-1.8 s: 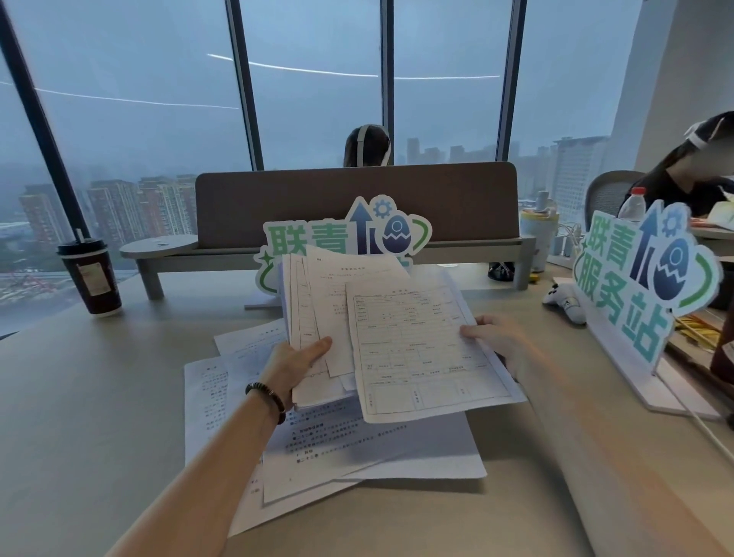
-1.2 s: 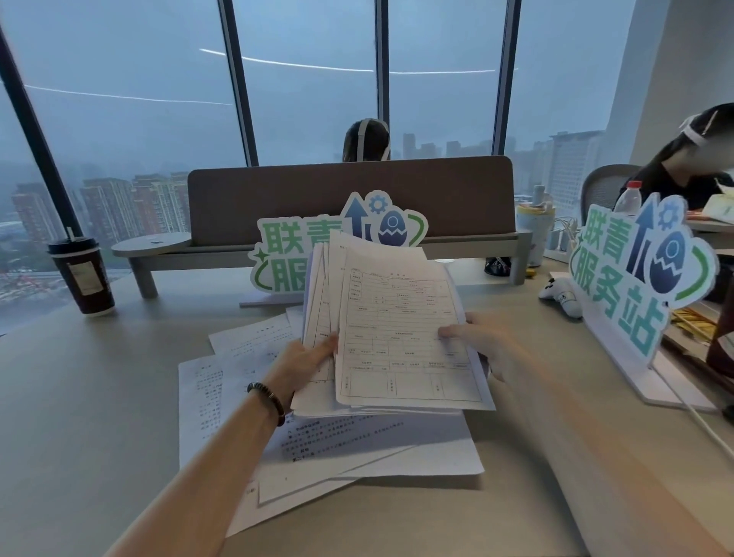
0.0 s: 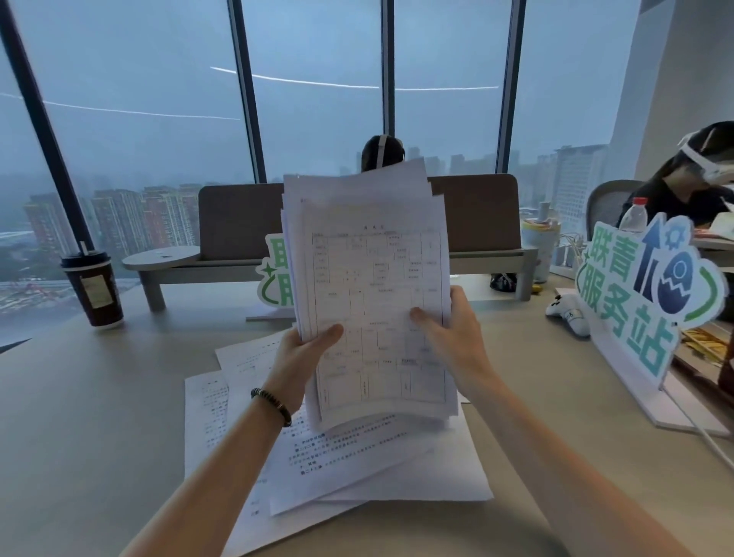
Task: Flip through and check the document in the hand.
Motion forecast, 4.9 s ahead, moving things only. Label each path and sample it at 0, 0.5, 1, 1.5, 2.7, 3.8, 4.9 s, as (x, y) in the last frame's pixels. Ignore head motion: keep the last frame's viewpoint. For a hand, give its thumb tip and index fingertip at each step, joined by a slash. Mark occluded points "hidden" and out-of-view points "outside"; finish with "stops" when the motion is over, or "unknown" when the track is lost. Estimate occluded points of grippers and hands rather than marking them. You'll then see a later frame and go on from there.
stack of printed documents: (370, 299) (375, 303) (377, 307) (373, 313) (373, 310) (330, 354) (353, 378)
loose sheets with short form on top: (442, 465) (442, 465) (442, 465) (442, 465) (442, 465) (442, 465) (467, 404)
left hand: (341, 330)/(342, 320) (343, 335)/(348, 324) (345, 332)/(349, 318) (345, 334)/(349, 318) (339, 333)/(341, 318) (298, 348)/(302, 356) (320, 367)/(322, 374)
right hand: (415, 307)/(429, 294) (417, 309)/(430, 303) (423, 293)/(435, 288) (378, 227)/(370, 175) (403, 323)/(419, 310) (423, 332)/(438, 346) (464, 359)/(463, 356)

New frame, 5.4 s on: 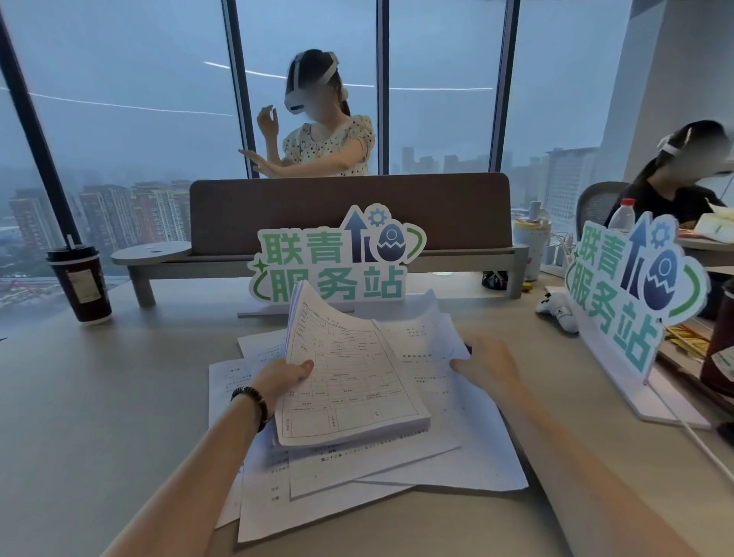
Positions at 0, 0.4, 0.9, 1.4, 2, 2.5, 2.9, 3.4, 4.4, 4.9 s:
stack of printed documents: (345, 373) (343, 371) (343, 359) (348, 375) (342, 368) (324, 364) (334, 363) (332, 366) (355, 358) (373, 358)
loose sheets with short form on top: (456, 396) (457, 377) (453, 393) (452, 362) (418, 315) (418, 352) (419, 305) (420, 300) (411, 369) hidden
left hand: (314, 363)/(312, 371) (312, 363)/(310, 371) (309, 358)/(315, 361) (316, 367)/(318, 375) (314, 363)/(315, 368) (314, 349)/(317, 358) (313, 346)/(316, 357) (311, 344)/(316, 357) (309, 351)/(311, 350) (313, 335)/(322, 342)
right hand: (455, 362)/(463, 365) (462, 345)/(466, 344) (446, 362)/(457, 362) (445, 326)/(455, 328) (427, 229)/(423, 243) (458, 324)/(460, 320) (465, 297)/(469, 291) (459, 304)/(460, 299) (450, 332)/(447, 328) (433, 336)/(436, 332)

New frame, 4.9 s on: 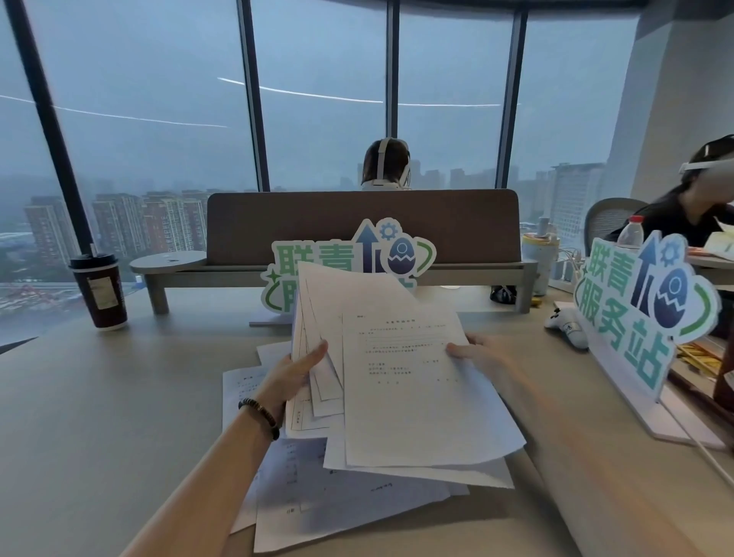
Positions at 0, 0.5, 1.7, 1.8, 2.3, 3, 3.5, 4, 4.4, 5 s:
stack of printed documents: (384, 370) (387, 379) (368, 288) (368, 287) (377, 313) (379, 294) (382, 311) stops
left hand: (327, 346)/(334, 352) (340, 356)/(347, 353) (337, 297)/(338, 297) (336, 297)/(338, 294) (345, 291)/(343, 281) (348, 289)/(345, 285) (351, 333)/(354, 326) stops
right hand: (444, 349)/(446, 345) (423, 348)/(419, 351) (413, 302)/(429, 285) (413, 298)/(429, 284) (421, 271)/(442, 244) (422, 293)/(431, 293) (421, 266)/(467, 225) (356, 237)/(348, 204) (366, 242)/(356, 207) (421, 285)/(472, 257)

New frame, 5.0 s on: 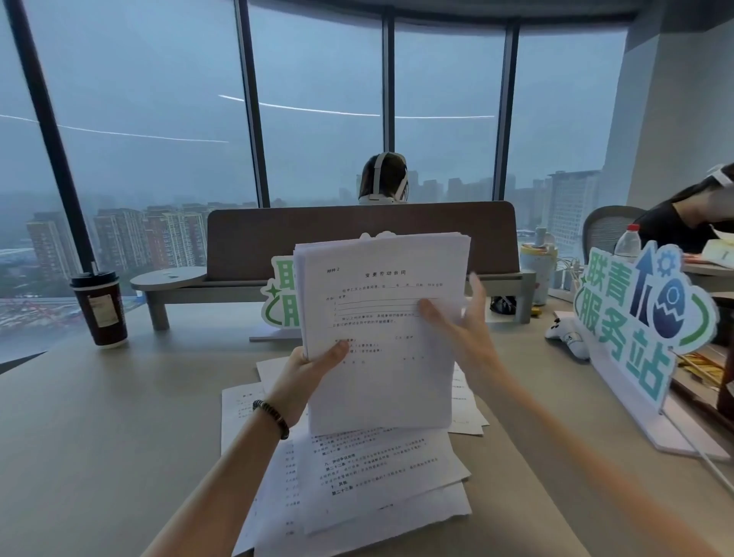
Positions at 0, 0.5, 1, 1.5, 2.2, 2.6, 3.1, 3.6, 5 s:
stack of printed documents: (382, 331) (375, 330) (349, 367) (336, 404) (355, 397) (353, 396) (362, 405) (337, 390) (374, 388)
loose sheets with contract cover: hidden hidden (428, 384) (428, 384) (448, 388) (452, 411) (455, 390) (431, 349) (411, 394)
left hand: (347, 345)/(353, 337) (344, 344)/(348, 340) (319, 362)/(321, 369) (308, 393)/(305, 405) (324, 387)/(327, 397) (319, 391)/(325, 394) (333, 394)/(338, 397) (330, 380)/(333, 385) (335, 383)/(344, 380)
right hand: (420, 300)/(469, 270) (412, 353)/(429, 350) (409, 357)/(412, 363) (412, 397)/(429, 373) (446, 391)/(457, 376) (456, 393)/(464, 380) (447, 345)/(451, 353) (447, 274)/(446, 264) (473, 361)/(475, 356)

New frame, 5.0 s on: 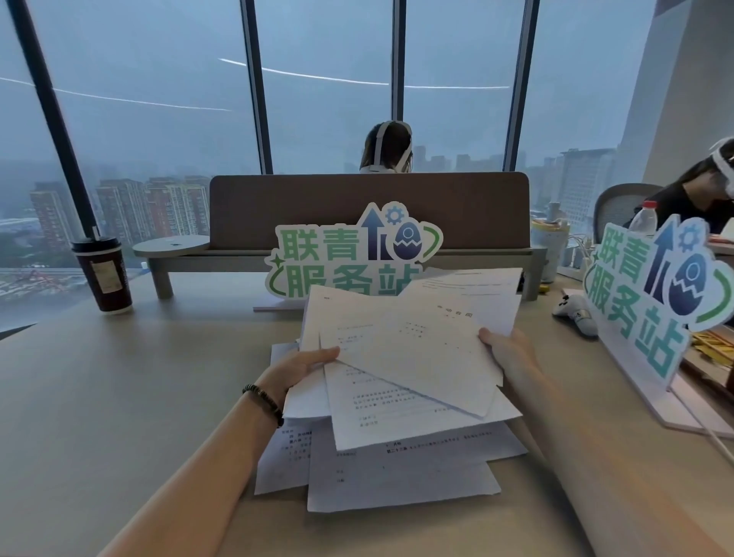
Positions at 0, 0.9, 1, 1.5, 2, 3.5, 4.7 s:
stack of printed documents: (378, 358) (396, 380) (396, 380) (389, 357) (385, 279) (386, 306) (333, 345)
left hand: (340, 352)/(349, 350) (328, 339)/(334, 351) (329, 338)/(337, 350) (348, 339)/(354, 345) (341, 303)/(344, 294) (353, 324)/(361, 327) (302, 338)/(304, 347)
right hand: (480, 334)/(482, 330) (427, 356)/(433, 347) (430, 357)/(435, 347) (431, 341)/(430, 345) (430, 291)/(434, 276) (339, 231)/(335, 184) (438, 339)/(453, 339)

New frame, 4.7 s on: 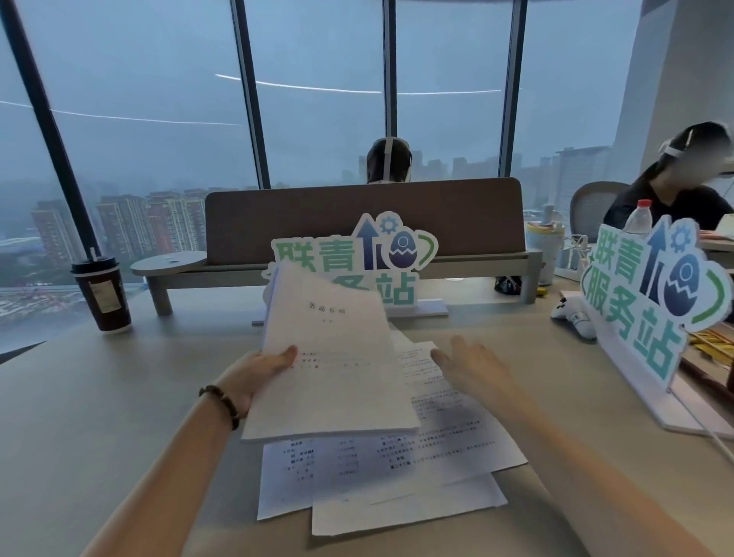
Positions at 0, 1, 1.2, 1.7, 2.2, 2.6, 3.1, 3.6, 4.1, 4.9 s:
stack of printed documents: (330, 358) (311, 368) (315, 367) (341, 373) (330, 369) (318, 380) (372, 369) (370, 351) (374, 281) (372, 274)
loose sheets with dense text: (407, 454) (426, 421) (422, 423) (415, 436) (428, 404) (407, 338) hidden hidden hidden hidden
left hand: (298, 353)/(301, 361) (279, 366)/(285, 373) (283, 367)/(288, 377) (307, 371)/(315, 378) (305, 368)/(311, 375) (312, 368)/(312, 382) (320, 353)/(333, 363) (333, 363)/(341, 354) (338, 328)/(345, 322) (331, 300)/(343, 301)
right hand: (434, 349)/(451, 347) (455, 370)/(473, 365) (466, 378)/(470, 379) (423, 395)/(427, 395) (431, 349)/(436, 352) (415, 268)/(407, 262) (423, 350)/(422, 359) (411, 344)/(414, 332) (424, 307)/(435, 299) (422, 280)/(449, 242)

